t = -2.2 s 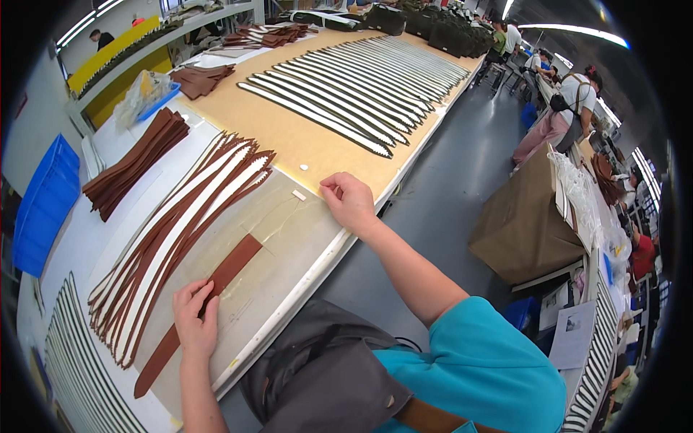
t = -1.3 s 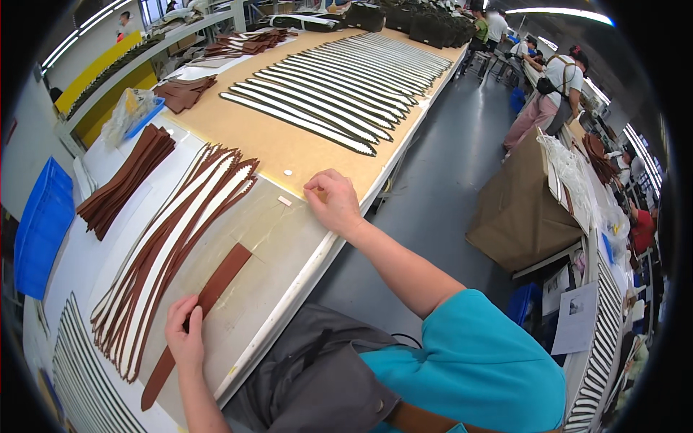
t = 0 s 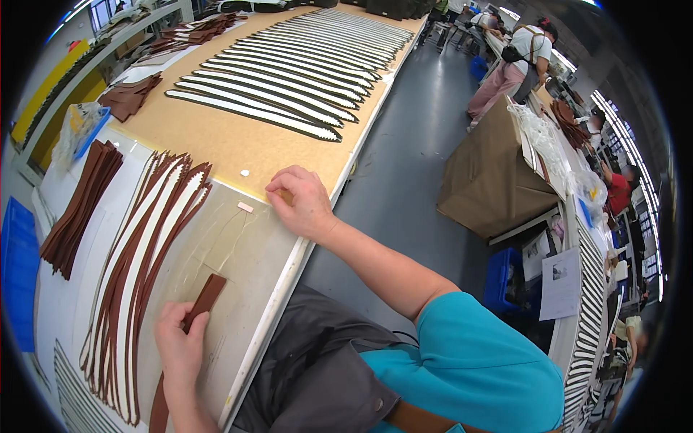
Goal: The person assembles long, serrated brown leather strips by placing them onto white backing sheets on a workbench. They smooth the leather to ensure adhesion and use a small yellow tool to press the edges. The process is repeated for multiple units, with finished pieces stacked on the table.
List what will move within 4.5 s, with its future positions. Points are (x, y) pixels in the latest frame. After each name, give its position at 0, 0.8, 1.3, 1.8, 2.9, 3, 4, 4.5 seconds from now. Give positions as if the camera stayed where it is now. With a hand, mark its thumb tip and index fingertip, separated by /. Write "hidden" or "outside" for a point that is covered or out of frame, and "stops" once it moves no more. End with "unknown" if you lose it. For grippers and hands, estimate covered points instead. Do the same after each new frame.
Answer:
brown leather strap with white backing and folded end: (180, 344) (155, 389) (208, 334) (201, 335) (193, 313) (193, 313) (197, 311) (197, 321)
right hand: (273, 194)/(273, 191) (196, 381)/(162, 362) (221, 321)/(195, 308) (265, 272)/(243, 248) (256, 242)/(246, 218) (256, 241)/(246, 218) (256, 238)/(247, 219) (258, 232)/(248, 214)

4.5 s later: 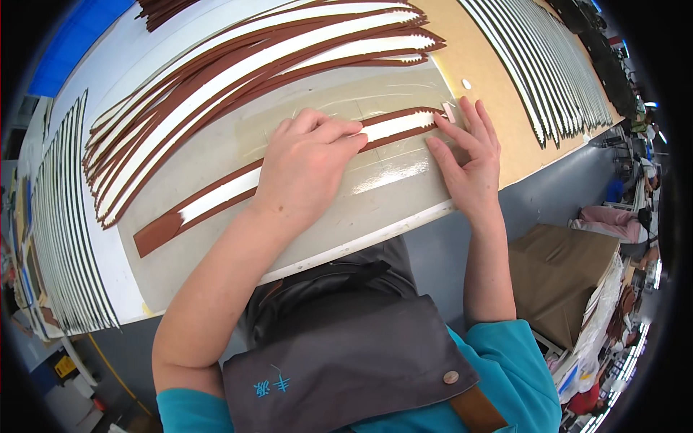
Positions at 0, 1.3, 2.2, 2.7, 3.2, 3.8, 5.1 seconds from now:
brown leather strap with white backing and folded end: (284, 166) (272, 162) (264, 158) (261, 163) (261, 167) (243, 184) (242, 183)
left hand: (345, 152)/(359, 141) (348, 147)/(359, 136) (340, 153)/(332, 110) (299, 161)/(304, 134) (296, 166)/(304, 137) (310, 171)/(313, 140) (310, 169)/(313, 143)
right hand: (429, 142)/(436, 117) (369, 127)/(379, 135) (364, 150)/(354, 127) (366, 154)/(353, 129) (368, 161)/(356, 135) (386, 145)/(368, 118) (369, 166)/(358, 130)

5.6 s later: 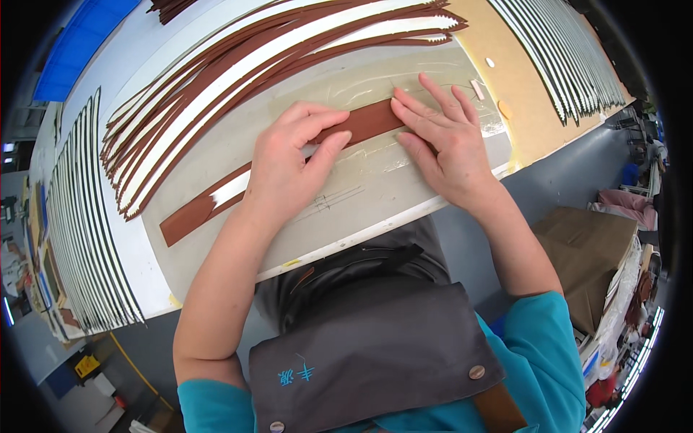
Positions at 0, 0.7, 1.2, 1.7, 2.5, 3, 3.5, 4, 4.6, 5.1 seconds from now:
brown leather strap with white backing and folded end: (271, 166) (288, 152) (277, 153) (282, 157) (277, 160) (286, 151) (285, 154) (276, 162) (280, 156) (278, 151)
left hand: (343, 138)/(346, 118) (329, 145)/(338, 125) (310, 165)/(314, 128) (317, 161)/(319, 132) (326, 149)/(331, 130) (321, 157)/(329, 132) (319, 159)/(331, 135) (307, 169)/(318, 147) (301, 168)/(312, 144) (307, 164)/(317, 138)
right hand: (403, 135)/(395, 106) (383, 139)/(381, 107) (373, 154)/(364, 106) (382, 144)/(377, 108) (406, 138)/(399, 113) (407, 150)/(402, 116) (410, 144)/(404, 118) (416, 139)/(407, 116) (421, 130)/(413, 109) (505, 108)/(512, 100)

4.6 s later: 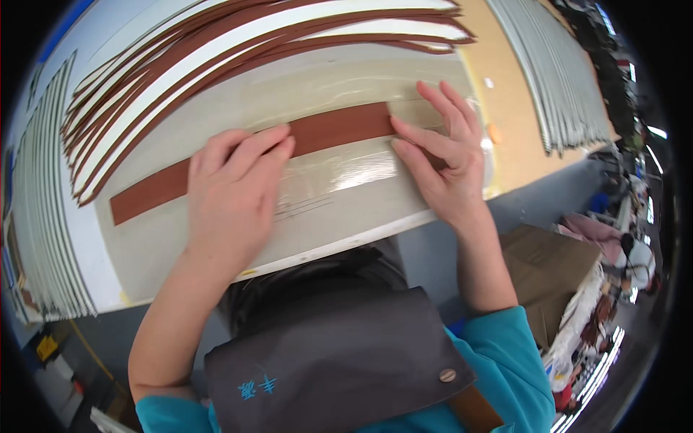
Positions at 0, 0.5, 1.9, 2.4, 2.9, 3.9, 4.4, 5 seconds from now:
brown leather strap with white backing and folded end: (247, 152) (246, 144) (223, 158) (227, 159) (225, 161) (245, 148) (266, 116) (293, 83)
small round yellow tool: (494, 133) (494, 125) (317, 111) (334, 109) (325, 148) (495, 121) hidden hidden
left hand: (269, 168)/(285, 143) (276, 165)/(292, 137) (293, 170)/(301, 144) (291, 171)/(301, 143) (289, 170)/(301, 141) (255, 156)/(253, 131) (183, 152)/(172, 151) (217, 113)/(211, 93)
right hand: (405, 142)/(400, 120) (493, 131)/(501, 123) (319, 103)/(324, 105) (333, 103)/(341, 102) (325, 143)/(331, 141) (459, 119)/(464, 96) (395, 77)/(402, 69) (419, 51)/(424, 50)

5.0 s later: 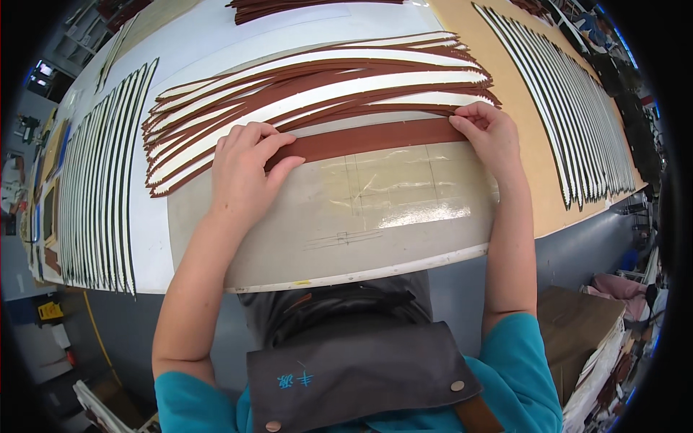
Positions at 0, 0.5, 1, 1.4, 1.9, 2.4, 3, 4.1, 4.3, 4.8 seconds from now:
brown leather strap with white backing and pointed ends: (319, 94) (319, 94) (319, 94) (308, 99) (307, 125) (324, 188) (315, 186) (323, 193) (326, 195) (331, 194)
left hand: (290, 155)/(286, 138) (290, 151)/(288, 129) (287, 171)/(283, 145) (261, 129)/(252, 104) (279, 162)/(287, 100) (219, 239)/(225, 197) (376, 228)/(391, 189) (394, 194)/(413, 178) stops
right hand: (453, 119)/(458, 118) (449, 115)/(453, 115) (458, 118)/(463, 118) (462, 102)/(476, 75) (457, 102)/(468, 74) (463, 196)/(466, 174) (458, 203)/(472, 172) (462, 199)/(477, 168) (463, 200)/(478, 169) (463, 180)/(469, 157)

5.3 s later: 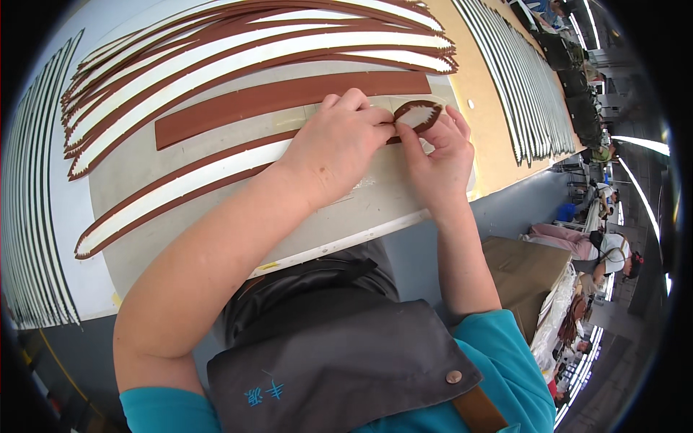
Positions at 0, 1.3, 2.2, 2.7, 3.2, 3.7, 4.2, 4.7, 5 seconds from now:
brown leather strap with white backing and pointed ends: (265, 155) (256, 158) (273, 153) (262, 155) (254, 160) (250, 164) (259, 154) (266, 157) (270, 154)
left hand: (369, 144)/(390, 132) (327, 155)/(340, 130) (318, 162)/(337, 130) (317, 157)/(335, 129) (325, 159)/(345, 136) (292, 179)/(308, 142) (316, 145)/(318, 119) (308, 161)/(332, 137) (304, 161)/(330, 135)
right hand: (402, 128)/(401, 125) (392, 165)/(386, 135) (387, 167)/(384, 132) (394, 156)/(381, 126) (376, 168)/(368, 133) (399, 163)/(383, 122) (387, 139)/(390, 112) (388, 167)/(389, 137) (385, 172)/(386, 137)

